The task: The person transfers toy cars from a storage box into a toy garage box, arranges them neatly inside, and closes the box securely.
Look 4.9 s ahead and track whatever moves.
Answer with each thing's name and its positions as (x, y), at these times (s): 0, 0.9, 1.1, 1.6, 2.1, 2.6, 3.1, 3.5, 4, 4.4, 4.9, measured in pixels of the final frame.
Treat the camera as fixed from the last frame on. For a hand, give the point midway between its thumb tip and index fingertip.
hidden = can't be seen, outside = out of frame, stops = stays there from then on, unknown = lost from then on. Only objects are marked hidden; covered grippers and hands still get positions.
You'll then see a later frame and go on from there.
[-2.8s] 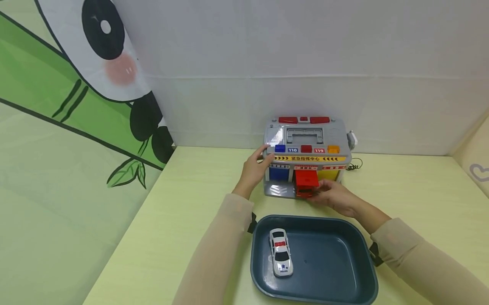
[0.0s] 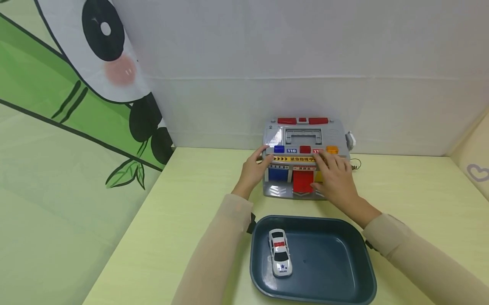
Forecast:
right hand: (305, 170) (303, 166) (302, 166) (310, 169) (323, 168) (338, 156) (335, 152) (334, 151) stops

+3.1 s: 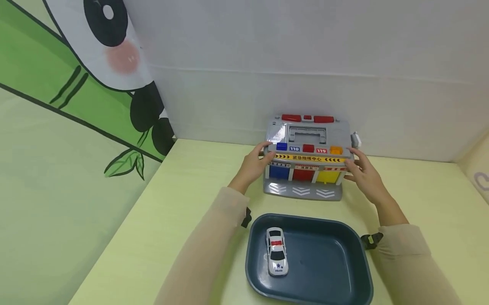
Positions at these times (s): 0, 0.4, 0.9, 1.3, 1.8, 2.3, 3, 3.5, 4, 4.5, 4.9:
left hand: (267, 146) (267, 145) (267, 145) (267, 144) (270, 144) (268, 146) (262, 160) (265, 179) (267, 205) (272, 243) (271, 246)

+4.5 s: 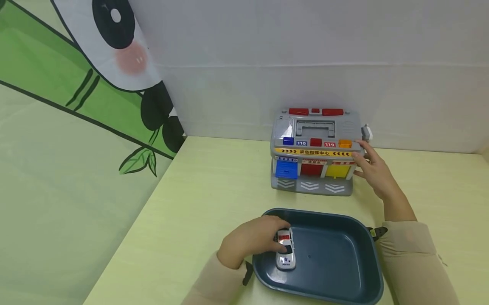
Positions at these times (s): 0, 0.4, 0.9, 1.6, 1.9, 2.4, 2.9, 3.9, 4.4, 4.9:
white toy police car: (285, 246) (286, 244) (288, 245) (293, 251) (293, 253) (296, 250) (293, 237) (272, 201) (267, 194) (274, 190)
left hand: (281, 237) (280, 240) (280, 241) (284, 244) (290, 246) (293, 244) (290, 226) (264, 190) (258, 184) (265, 179)

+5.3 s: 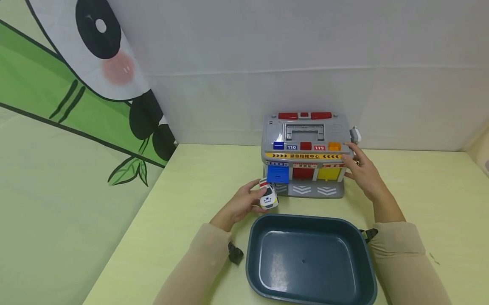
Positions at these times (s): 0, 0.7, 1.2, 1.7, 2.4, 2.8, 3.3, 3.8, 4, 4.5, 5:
white toy police car: (267, 194) (274, 194) (274, 193) (278, 191) (277, 190) (280, 191) (280, 187) hidden hidden hidden hidden
left hand: (257, 184) (264, 181) (265, 180) (266, 179) (262, 179) (264, 177) (263, 175) (264, 175) (262, 172) (259, 167) (259, 154)

